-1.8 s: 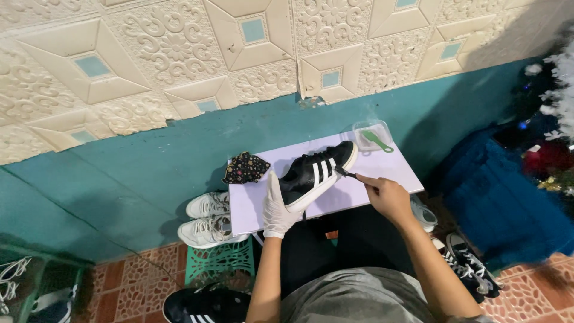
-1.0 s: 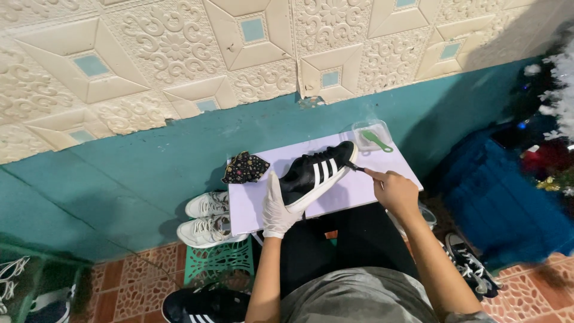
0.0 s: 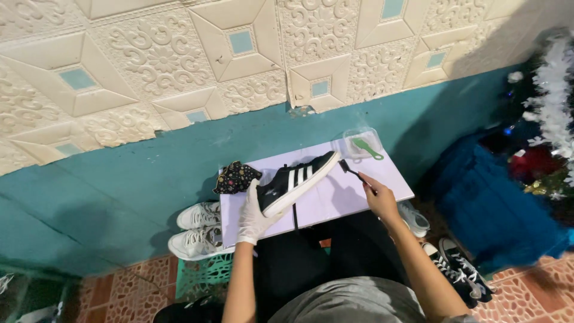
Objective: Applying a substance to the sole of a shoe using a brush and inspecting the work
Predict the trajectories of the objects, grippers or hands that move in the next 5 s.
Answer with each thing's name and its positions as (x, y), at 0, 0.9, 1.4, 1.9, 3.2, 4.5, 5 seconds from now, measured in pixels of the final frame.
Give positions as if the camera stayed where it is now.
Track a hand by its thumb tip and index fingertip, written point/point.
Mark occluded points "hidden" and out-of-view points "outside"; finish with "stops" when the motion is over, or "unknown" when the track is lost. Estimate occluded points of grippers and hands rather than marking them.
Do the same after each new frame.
black sneaker with white stripes: (294, 182) (286, 186) (288, 189) stops
small black brush: (356, 174) (350, 179) (341, 187) (343, 187) (337, 189) (350, 180) (348, 181)
left hand: (284, 213)/(255, 175) (317, 191)/(303, 180) (318, 192)/(307, 176) stops
right hand: (365, 184)/(360, 172) (361, 193)/(354, 178) (354, 198)/(346, 188) (356, 198)/(349, 187) (351, 202)/(342, 190) (357, 189)/(352, 177) (356, 187)/(352, 177)

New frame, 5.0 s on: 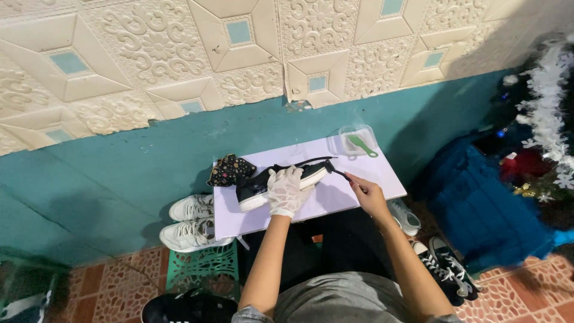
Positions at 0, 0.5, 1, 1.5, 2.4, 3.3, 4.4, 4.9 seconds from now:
black sneaker with white stripes: (282, 184) (282, 184) (284, 184) (283, 184) (281, 183) (281, 185) (283, 183) (301, 175)
small black brush: (343, 175) (357, 161) (355, 148) (358, 141) (348, 176) (340, 179) (351, 175) (366, 171)
right hand: (351, 181)/(347, 172) (364, 170)/(359, 161) (358, 153)/(351, 147) (363, 156)/(360, 141) (356, 183)/(354, 177) (350, 186)/(345, 180) (358, 180)/(352, 176) (378, 179)/(370, 170)

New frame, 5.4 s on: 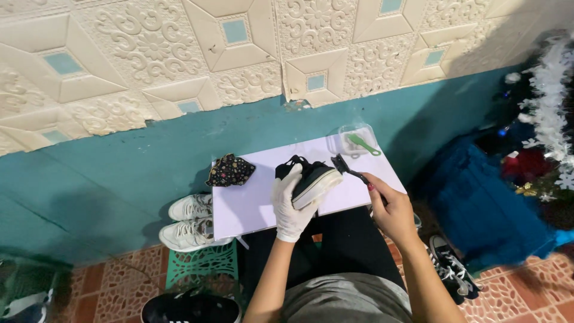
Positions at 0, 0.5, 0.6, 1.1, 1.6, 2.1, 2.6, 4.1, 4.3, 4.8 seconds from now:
black sneaker with white stripes: (307, 179) (288, 194) (287, 195) (289, 190) (304, 181) (306, 179) (309, 182) (303, 182) (303, 184) (307, 187)
small black brush: (355, 174) (324, 203) (324, 202) (329, 198) (331, 188) (325, 199) (318, 208) (320, 204) stops
left hand: (321, 195)/(300, 175) (310, 202)/(297, 192) (309, 202)/(294, 192) (312, 207)/(298, 193) (309, 201)/(290, 190) (305, 211)/(285, 193) (305, 219)/(285, 201) (295, 215)/(281, 203) (291, 216)/(277, 204) (292, 220)/(281, 208)
right hand: (370, 186)/(362, 172) (350, 216)/(336, 201) (351, 217)/(338, 199) (351, 212)/(340, 198) (348, 201)/(341, 189) (339, 209)/(334, 200) (330, 218)/(324, 207) (333, 209)/(327, 202) stops

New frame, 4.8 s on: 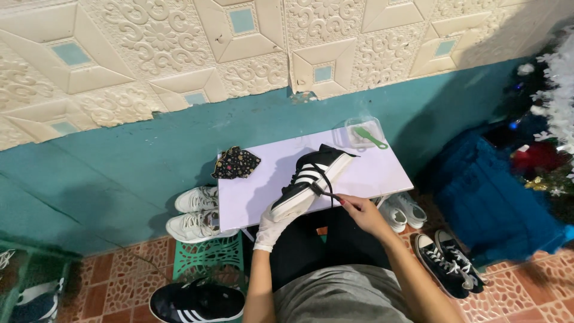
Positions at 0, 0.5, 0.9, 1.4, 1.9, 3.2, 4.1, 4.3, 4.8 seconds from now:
small black brush: (330, 195) (330, 198) (335, 192) (330, 195) (329, 198) (336, 188) (332, 190) (346, 182) (349, 180)
left hand: (297, 211)/(286, 199) (296, 214)/(285, 201) (296, 214)/(285, 200) (295, 214)/(283, 198) (296, 212)/(284, 196) (297, 211)/(286, 196) (307, 203)/(286, 198) (302, 202)/(284, 192) (325, 192)/(290, 176)
right hand: (340, 200)/(334, 193) (341, 202)/(334, 194) (347, 200)/(342, 192) (342, 203)/(337, 195) (342, 204)/(336, 196) (348, 197)/(342, 190) (344, 197)/(338, 188) (357, 194)/(352, 184) (361, 191)/(356, 182)

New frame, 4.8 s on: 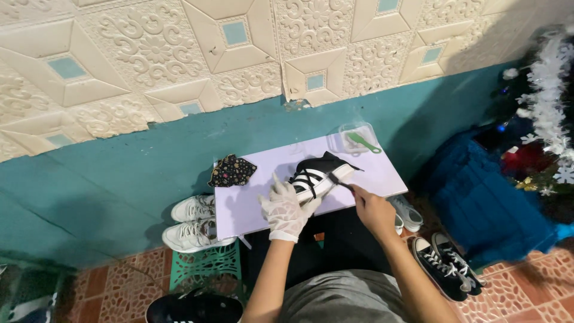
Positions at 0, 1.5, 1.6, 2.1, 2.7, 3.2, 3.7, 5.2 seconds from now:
small black brush: (345, 186) (343, 193) (358, 182) (358, 182) (359, 182) (355, 184) (343, 191) (369, 185)
left hand: (322, 198)/(287, 182) (322, 203)/(297, 178) (321, 204)/(297, 179) (321, 204)/(299, 180) (320, 204)/(298, 180) (319, 204)/(298, 180) (318, 203)/(295, 179) (317, 206)/(301, 178)
right hand: (357, 196)/(352, 187) (357, 201)/(352, 193) (367, 192)/(364, 184) (366, 192)/(364, 185) (366, 192)/(363, 185) (363, 194)/(360, 186) (356, 200)/(351, 193) (379, 193)/(375, 187)

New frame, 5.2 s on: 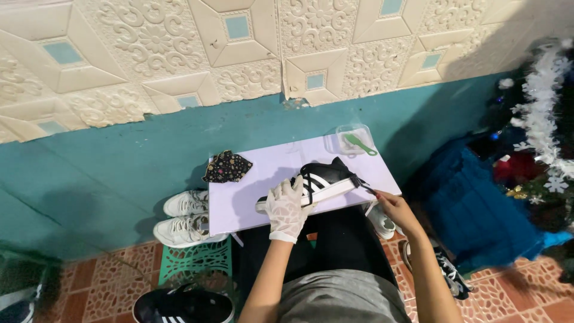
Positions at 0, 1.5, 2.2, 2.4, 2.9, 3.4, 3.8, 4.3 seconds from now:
small black brush: (367, 188) (371, 194) (371, 193) (372, 201) (371, 197) stops
right hand: (376, 196)/(372, 190) (379, 201)/(372, 199) (377, 199)/(372, 198) (377, 204)/(371, 204) (376, 201)/(369, 197) (379, 201)/(371, 198) (381, 200)/(372, 196) (383, 201)/(375, 196)

